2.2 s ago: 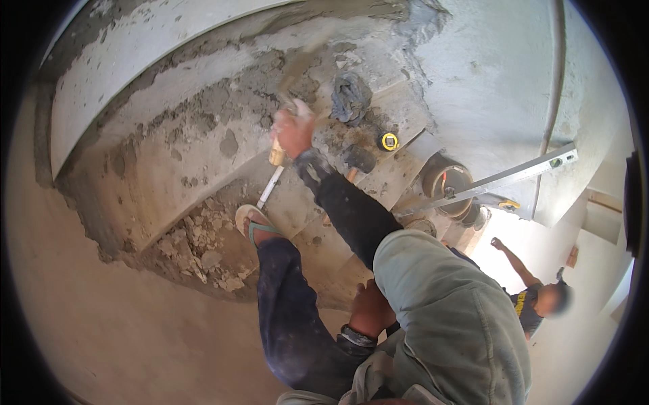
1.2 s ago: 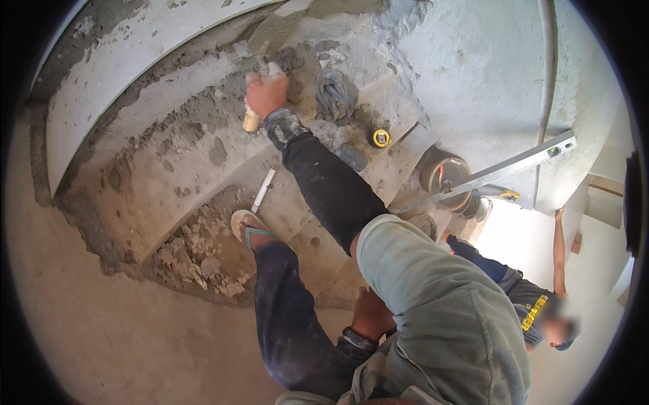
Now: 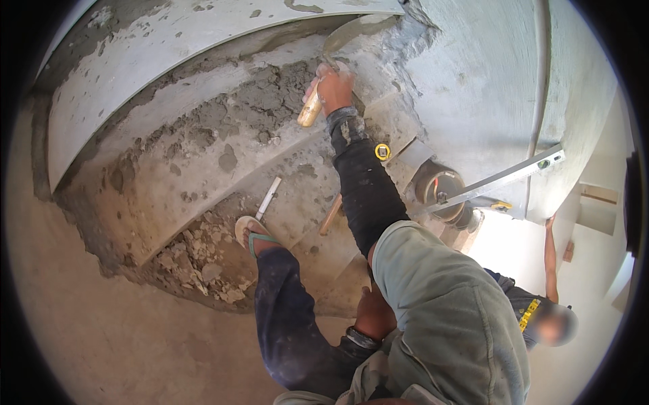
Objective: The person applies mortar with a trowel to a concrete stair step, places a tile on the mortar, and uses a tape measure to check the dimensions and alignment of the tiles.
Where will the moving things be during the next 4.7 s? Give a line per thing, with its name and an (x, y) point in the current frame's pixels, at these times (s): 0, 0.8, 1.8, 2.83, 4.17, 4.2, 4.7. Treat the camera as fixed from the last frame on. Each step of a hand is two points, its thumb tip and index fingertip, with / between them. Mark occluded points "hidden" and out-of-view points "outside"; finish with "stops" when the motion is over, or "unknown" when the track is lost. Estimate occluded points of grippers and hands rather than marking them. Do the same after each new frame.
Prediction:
pointed trowel with wooden handle: (331, 59) (212, 86) (265, 53) (300, 48) (275, 110) (253, 122) (130, 133)
left hand: (407, 305)/(399, 279) (394, 301)/(388, 278) (413, 296)/(406, 285) (417, 298)/(409, 285) (405, 274)/(401, 270) (405, 274)/(401, 270) (415, 248)/(404, 237)
right hand: (318, 68)/(318, 71) (197, 96)/(206, 92) (275, 74)/(275, 54) (303, 71)/(312, 54) (276, 133)/(285, 125) (262, 146)/(269, 136) (135, 145)/(144, 126)

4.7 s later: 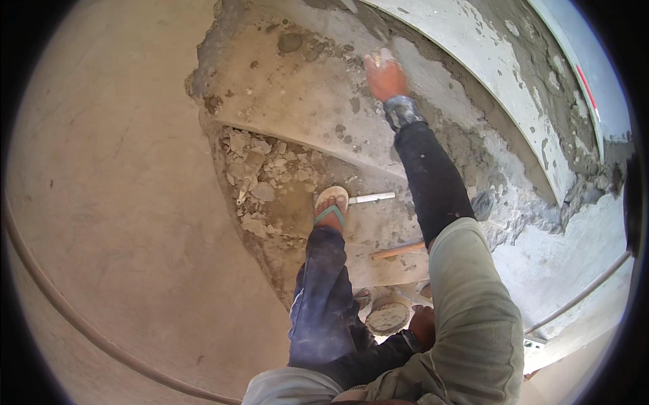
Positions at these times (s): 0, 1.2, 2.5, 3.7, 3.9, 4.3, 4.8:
pointed trowel with wooden handle: (371, 43) (368, 68) (273, 1) (264, 0) outside (301, 11) (391, 64)
left hand: (442, 327)/(440, 315) (437, 334)/(432, 321) (443, 292)/(440, 281) (440, 279)/(438, 270) (438, 280)/(437, 272) (439, 289)/(437, 280) (429, 329)/(429, 321)
right hand: (367, 56)/(380, 53) (366, 86)/(376, 83) (263, 20)/(279, 13) (256, 19)/(272, 14) (268, 12)/(283, 7) (296, 29)/(314, 27) (385, 94)/(397, 90)

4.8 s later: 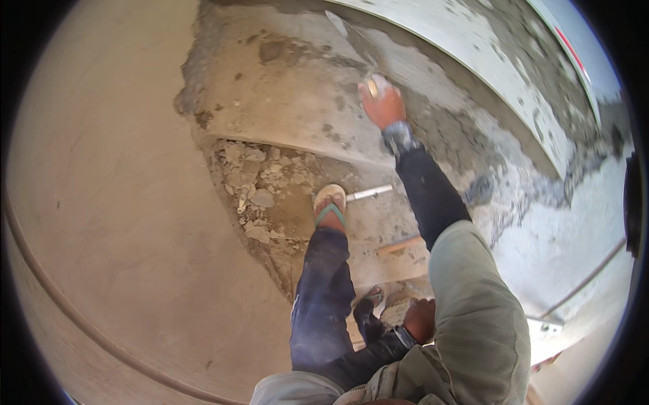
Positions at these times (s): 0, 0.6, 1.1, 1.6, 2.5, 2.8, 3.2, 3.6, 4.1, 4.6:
pointed trowel with wooden handle: (363, 59) (425, 325) (406, 357) (443, 334) (448, 316) (448, 316) (448, 316) (440, 300) (441, 350) (506, 194)
left hand: (437, 320)/(436, 312) (393, 334)/(396, 318) (392, 324)/(399, 308) (340, 350)/(348, 324) outside/(351, 390) outside/(305, 391) (319, 395)/(315, 392) (331, 378)/(318, 382) (389, 348)/(388, 332) (426, 328)/(427, 318)
right hand: (362, 89)/(374, 83) (409, 342)/(415, 338) (392, 360)/(395, 358) (428, 337)/(431, 337) (426, 343)/(424, 344) (452, 324)/(450, 324) (433, 330)/(432, 333) (425, 307)/(429, 307) (428, 367)/(426, 363) (509, 255)/(506, 232)

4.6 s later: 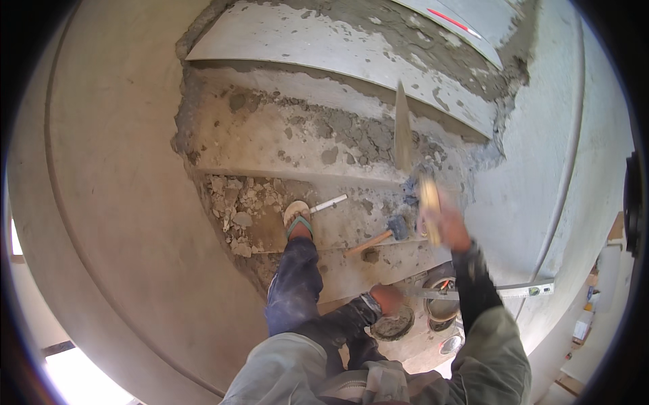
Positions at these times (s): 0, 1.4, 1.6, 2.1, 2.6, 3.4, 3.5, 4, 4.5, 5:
pointed trowel with wooden handle: (414, 162) (318, 30) (345, 39) (392, 69) (436, 102) (467, 130) (470, 126) (468, 222) (447, 315) (426, 336)
left hand: (392, 313)/(392, 304) (393, 268)/(395, 254) (401, 282)/(402, 265) (395, 294)/(394, 284) (395, 297)/(394, 286) (390, 314)/(390, 301) (390, 315)/(390, 302) (388, 317)/(386, 303) (385, 316)/(385, 303) (386, 327)/(386, 317)
right hand: (425, 208)/(420, 191) (315, 27)/(317, 30) (343, 38)/(344, 41) (396, 70)/(393, 74) (442, 108)/(440, 111) (456, 138)/(459, 147) (460, 137)/(465, 141) (457, 168)/(468, 165) (430, 347)/(445, 333) (421, 349)/(423, 347)

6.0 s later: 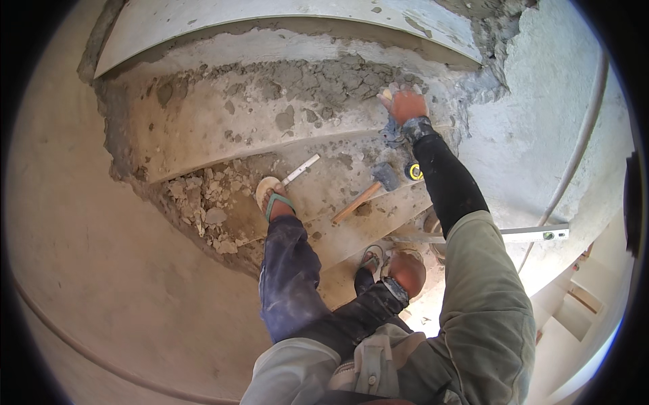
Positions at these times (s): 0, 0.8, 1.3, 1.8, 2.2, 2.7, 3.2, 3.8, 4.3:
pointed trowel with wooden handle: (385, 93) (416, 283) (467, 143) outside (478, 12) outside outside outside outside
left hand: (415, 272)/(411, 269) (406, 291)/(405, 288) (413, 281)/(410, 276) (413, 270)/(411, 264) (416, 263)/(412, 259) (422, 253)/(418, 250) (416, 243)/(413, 238) (416, 233)/(416, 223) (414, 227)/(413, 221)
right hand: (380, 96)/(396, 93) (417, 293)/(422, 301) (456, 179)/(462, 175) (433, 4)/(444, 9) (476, 19)/(484, 24) outside outside outside outside

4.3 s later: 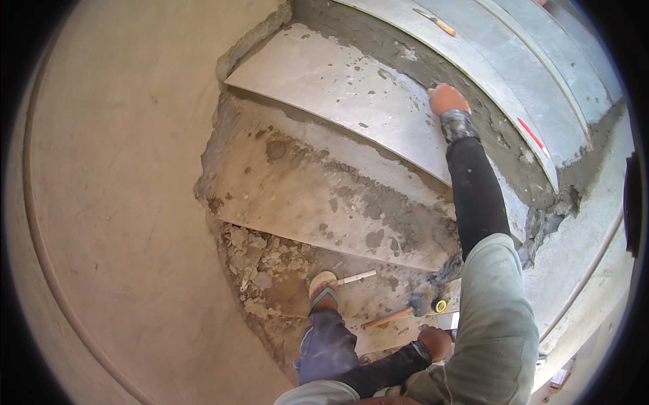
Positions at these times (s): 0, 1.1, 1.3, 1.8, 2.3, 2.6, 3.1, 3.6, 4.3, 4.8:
pointed trowel with wooden handle: (432, 87) (439, 303) (409, 385) (460, 334) (374, 87) (318, 33) (319, 18) (375, 50) (328, 34) (327, 22)
left hand: (439, 347)/(438, 342) (428, 363)/(426, 359) (407, 384)/(406, 379) (400, 382)/(398, 372) (428, 335)/(424, 331) (425, 312)/(427, 304) (416, 288)/(416, 281) (425, 312)/(424, 303) (427, 285)/(424, 285) (419, 281)/(421, 267)
right hand: (431, 92)/(439, 96) (439, 318)/(441, 316) (403, 397)/(407, 394) (446, 365)/(456, 351) (377, 119)/(387, 104) (318, 54)/(326, 42) (315, 33)/(322, 22) (375, 69)/(384, 56) (334, 43)/(331, 39) (334, 31)/(333, 28)

